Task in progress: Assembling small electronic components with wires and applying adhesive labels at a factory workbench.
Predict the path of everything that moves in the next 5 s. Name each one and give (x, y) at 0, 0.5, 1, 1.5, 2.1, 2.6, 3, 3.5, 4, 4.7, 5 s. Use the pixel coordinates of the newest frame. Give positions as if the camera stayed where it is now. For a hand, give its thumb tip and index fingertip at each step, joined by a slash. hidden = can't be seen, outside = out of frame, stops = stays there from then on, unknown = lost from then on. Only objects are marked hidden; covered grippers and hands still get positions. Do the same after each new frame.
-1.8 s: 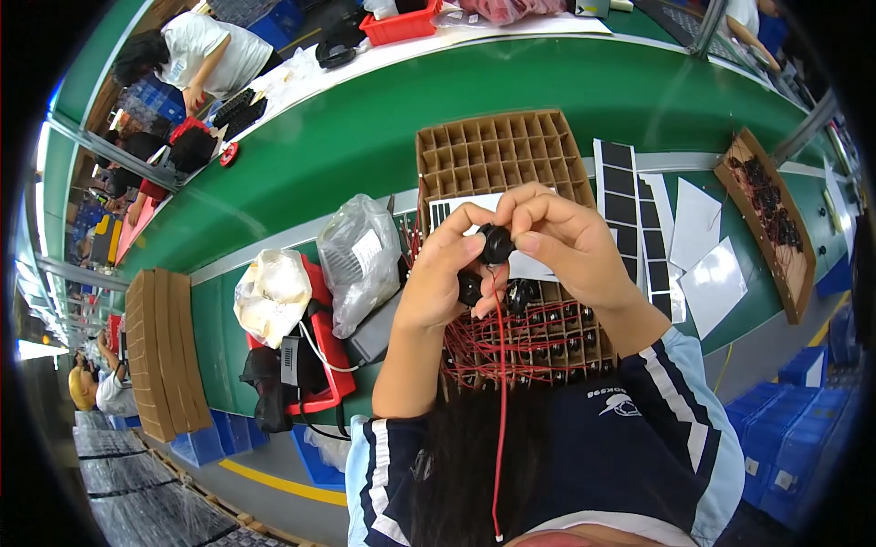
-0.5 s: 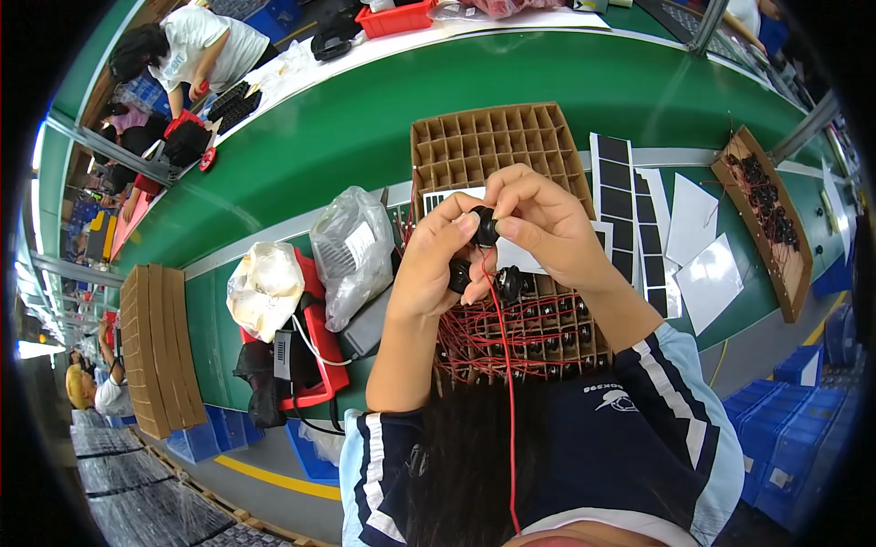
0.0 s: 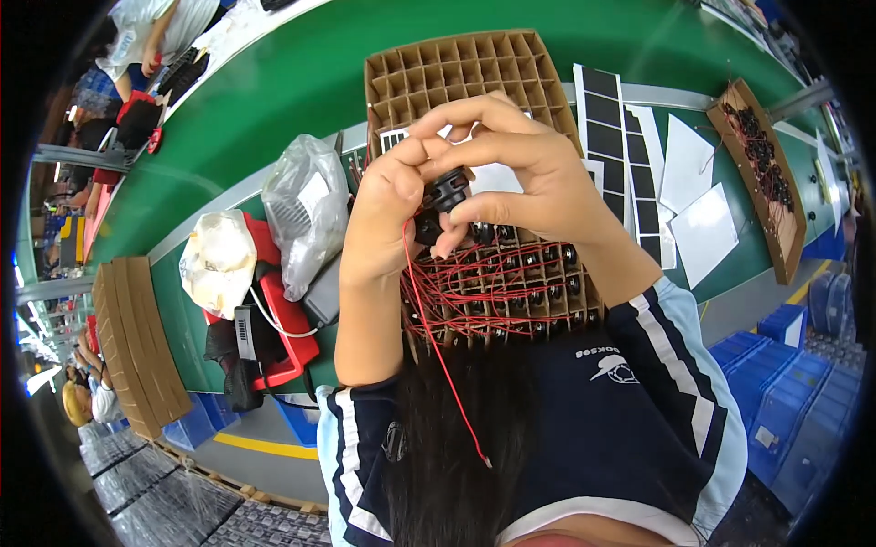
round black speaker with red wire: (448, 190) (436, 191) (331, 178) (268, 203) (386, 174) (390, 169) (394, 166) (382, 161) (424, 181) (445, 202) (445, 208)
round black speaker with red wire: (427, 227) (420, 239) hidden hidden hidden hidden hidden hidden hidden (393, 245) (393, 252)
thin black adhesive foam strip: hidden hidden hidden hidden hidden hidden hidden (493, 215) (477, 230) (519, 250) (516, 247)
white backing sheet with black strips: (486, 175) (486, 175) (486, 175) (486, 175) (459, 175) (465, 180) (441, 174) (454, 169) stops
left hand: (410, 174)/(459, 152) (401, 205)/(458, 161) (341, 194)/(323, 142) (276, 225)/(248, 181) (406, 183)/(389, 160) (419, 177)/(399, 173) (416, 179)/(399, 186) (412, 175)/(378, 144) (426, 222)/(424, 143) (466, 233)/(437, 174) (468, 236)/(434, 181)
right hand: (457, 220)/(434, 176) (481, 205)/(453, 130) (565, 169)/(558, 151) (394, 166)/(389, 136) (419, 155)/(409, 134) (431, 167)/(448, 168) (483, 168)/(516, 182) (501, 220)/(480, 189) (481, 188)/(459, 168) (484, 212)/(483, 204) (480, 216)/(485, 209)

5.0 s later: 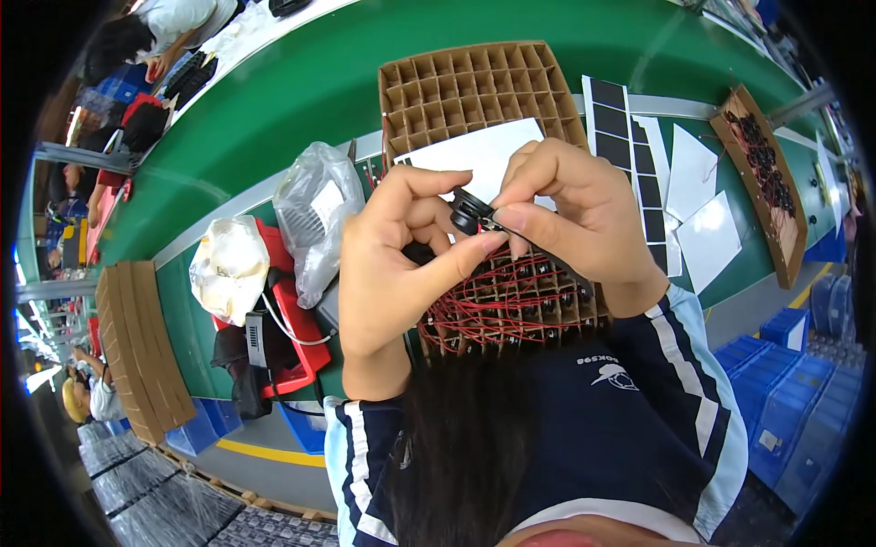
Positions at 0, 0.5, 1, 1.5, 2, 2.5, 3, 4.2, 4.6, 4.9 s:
round black speaker with red wire: (469, 212) (465, 211) (448, 198) (463, 197) (483, 194) (501, 190) (483, 159) (467, 165) (466, 167) (466, 152)
thin black adhesive foam strip: (539, 250) (503, 230) (485, 222) (500, 215) (505, 189) hidden hidden (496, 175) (503, 190) (499, 180)
left hand: (492, 240)/(459, 185) (501, 241)/(455, 181) (451, 204)/(429, 166) (447, 190)/(442, 168) (456, 174)/(466, 172) (465, 171)/(442, 145) (501, 189)/(454, 148) (461, 168)/(444, 157) (470, 176)/(450, 134) (467, 165)/(454, 128)
right hand: (506, 220)/(510, 213) (502, 232)/(515, 187) (500, 238)/(508, 223) (494, 222)/(505, 206) (506, 194)/(500, 154) (500, 221)/(495, 176) (504, 185)/(485, 153) (511, 197)/(516, 194) (517, 201)/(525, 200) (510, 194)/(523, 192)

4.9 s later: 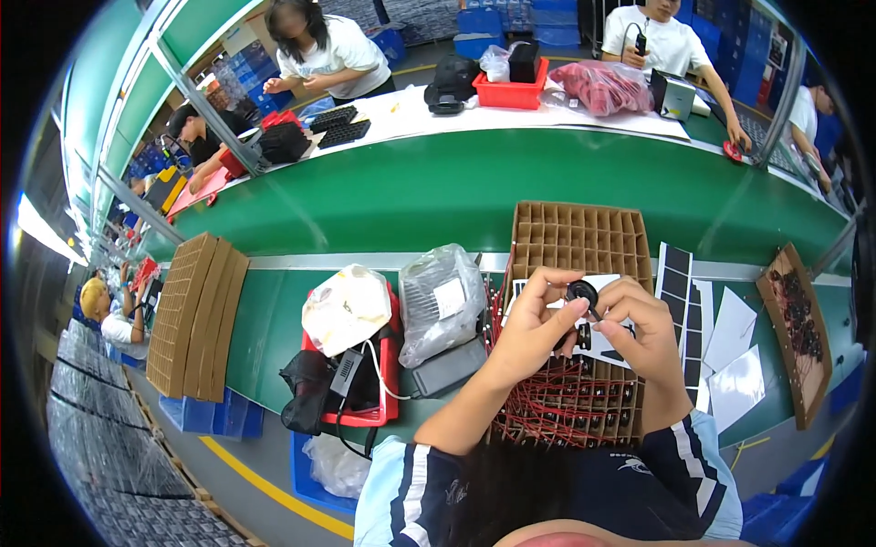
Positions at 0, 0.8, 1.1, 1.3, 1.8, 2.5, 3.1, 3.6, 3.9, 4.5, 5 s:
round black speaker with red wire: hidden hidden hidden hidden hidden (551, 322) (544, 329) (557, 332) (550, 328) (526, 306) (533, 312)
thin black adhesive foam strip: (597, 316) (604, 318) (599, 296) (600, 296) (600, 311) (581, 301) (583, 296) (587, 304) (593, 290) (589, 293) (593, 298)
left hand: (582, 302)/(577, 277) (566, 306)/(564, 280) (575, 303)/(559, 277) (573, 302)/(554, 276) (574, 301)/(579, 281) (560, 274)/(568, 269) (539, 263)/(571, 272) (555, 274)/(587, 286) (533, 268)/(574, 274) (570, 305)/(547, 279) (576, 304)/(559, 284)
right hand: (602, 325)/(609, 326) (604, 328)/(610, 325) (590, 328)/(605, 292) (602, 328)/(611, 278) (602, 318)/(603, 313) (592, 318)/(595, 311) (595, 307)/(590, 299) (603, 304)/(607, 299) (595, 326)/(594, 282) (589, 313)/(591, 292) (584, 313)/(589, 283)

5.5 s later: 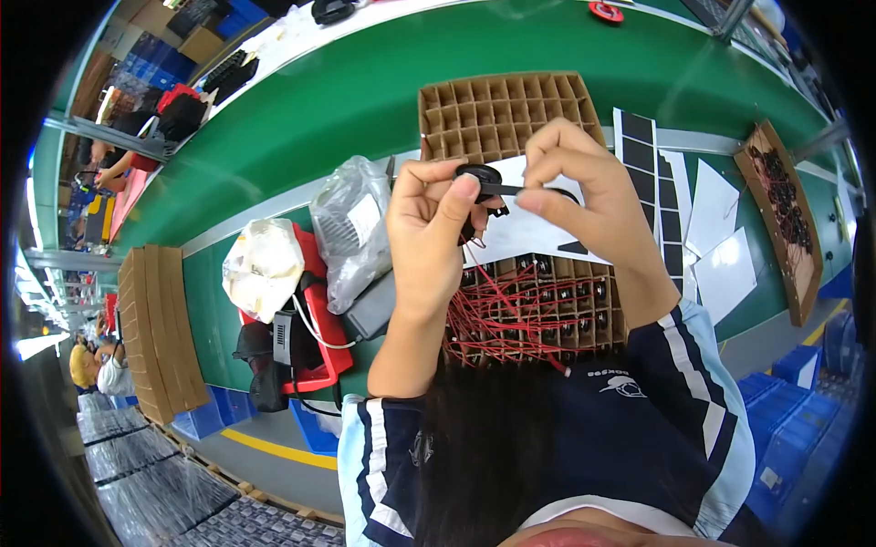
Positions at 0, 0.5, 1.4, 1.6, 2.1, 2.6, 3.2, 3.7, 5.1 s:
round black speaker with red wire: (478, 182) (491, 197) (480, 191) (494, 200) (491, 188) (497, 190) (496, 196) (511, 223) (492, 226)
round black speaker with red wire: (465, 228) (477, 241) (475, 233) (477, 232) (481, 239) (485, 247) (489, 245) (498, 264) hidden
thin black adhesive foam strip: (516, 191) (514, 210) (507, 185) (525, 194) (522, 194) (522, 203) (519, 216) (524, 246) hidden
left hand: (466, 180)/(455, 168) (471, 192)/(475, 180) (447, 171)/(497, 190) (459, 173)/(491, 187) (496, 190)/(483, 175) (486, 191)/(485, 174) (489, 192)/(493, 177) (499, 228)/(497, 193) (471, 214)/(452, 148)
right hand: (525, 211)/(538, 201) (522, 211)/(531, 205) (524, 199)/(531, 160) (513, 223)/(510, 188) (512, 210)/(511, 185) (527, 201)/(539, 194) (523, 221)/(534, 207) (523, 258)/(562, 204) (487, 264)/(478, 175)

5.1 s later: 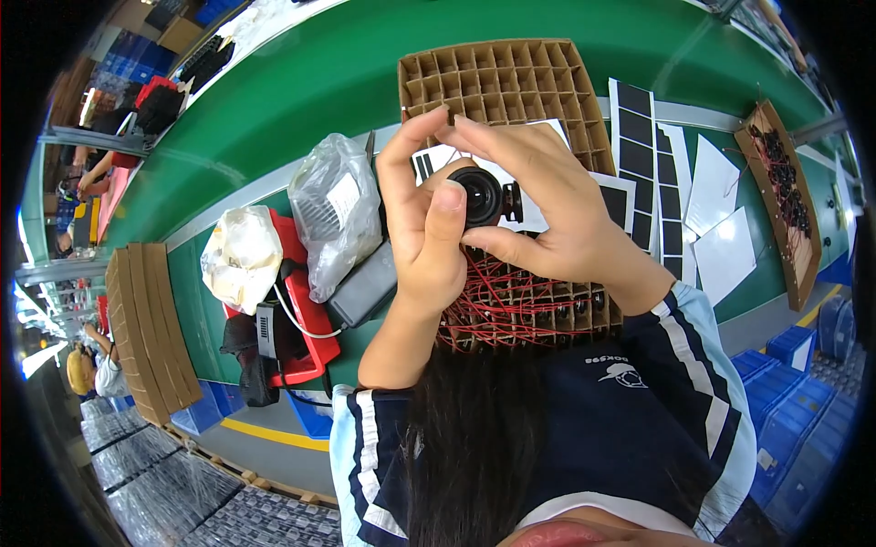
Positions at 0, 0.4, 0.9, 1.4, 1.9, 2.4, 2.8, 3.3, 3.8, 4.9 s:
round black speaker with red wire: (474, 197) (460, 172) (458, 160) (482, 168) (490, 172) (477, 148) (482, 148) (471, 166) (486, 174) (487, 170)
round black speaker with red wire: hidden hidden hidden (453, 212) (446, 239) (458, 225) (461, 221) (451, 217) (465, 224) (464, 227)
left hand: (447, 184)/(426, 113) (439, 172)/(409, 93) (453, 175)/(429, 120) (507, 187)/(449, 146) (466, 168)/(488, 152) (456, 152)/(463, 140) (461, 152)/(461, 139) (450, 142)/(465, 134) (461, 141)/(490, 133) (463, 145)/(475, 147)
right hand: (470, 239)/(456, 141) (464, 218)/(456, 112) (469, 194)/(459, 109) (480, 197)/(472, 129) (507, 200)/(469, 143) (498, 190)/(491, 116) (501, 178)/(485, 118) (487, 210)/(468, 132) (486, 203)/(476, 134) (485, 199)/(471, 137)

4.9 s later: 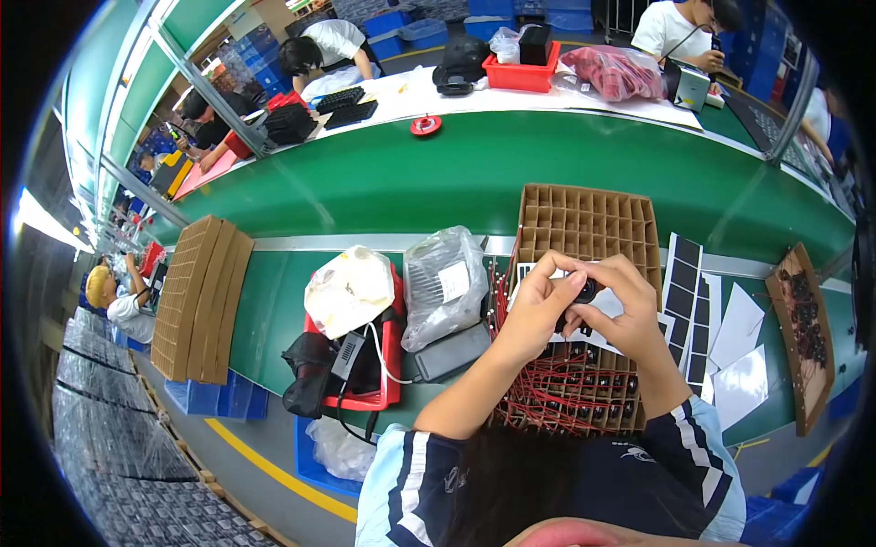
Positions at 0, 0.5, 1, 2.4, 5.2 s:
round black speaker with red wire: (584, 289) (585, 292) (583, 290) (594, 300) (549, 301)
round black speaker with red wire: (560, 323) (558, 327) hidden hidden (512, 348)
left hand: (575, 268)/(579, 272) (585, 278)/(582, 277) (589, 289)/(578, 271) (591, 309)/(589, 317) (543, 303)/(569, 299)
right hand: (577, 308)/(582, 265) (578, 309)/(576, 270) (581, 309)/(577, 264) (591, 315)/(590, 289) (562, 347)/(551, 207)

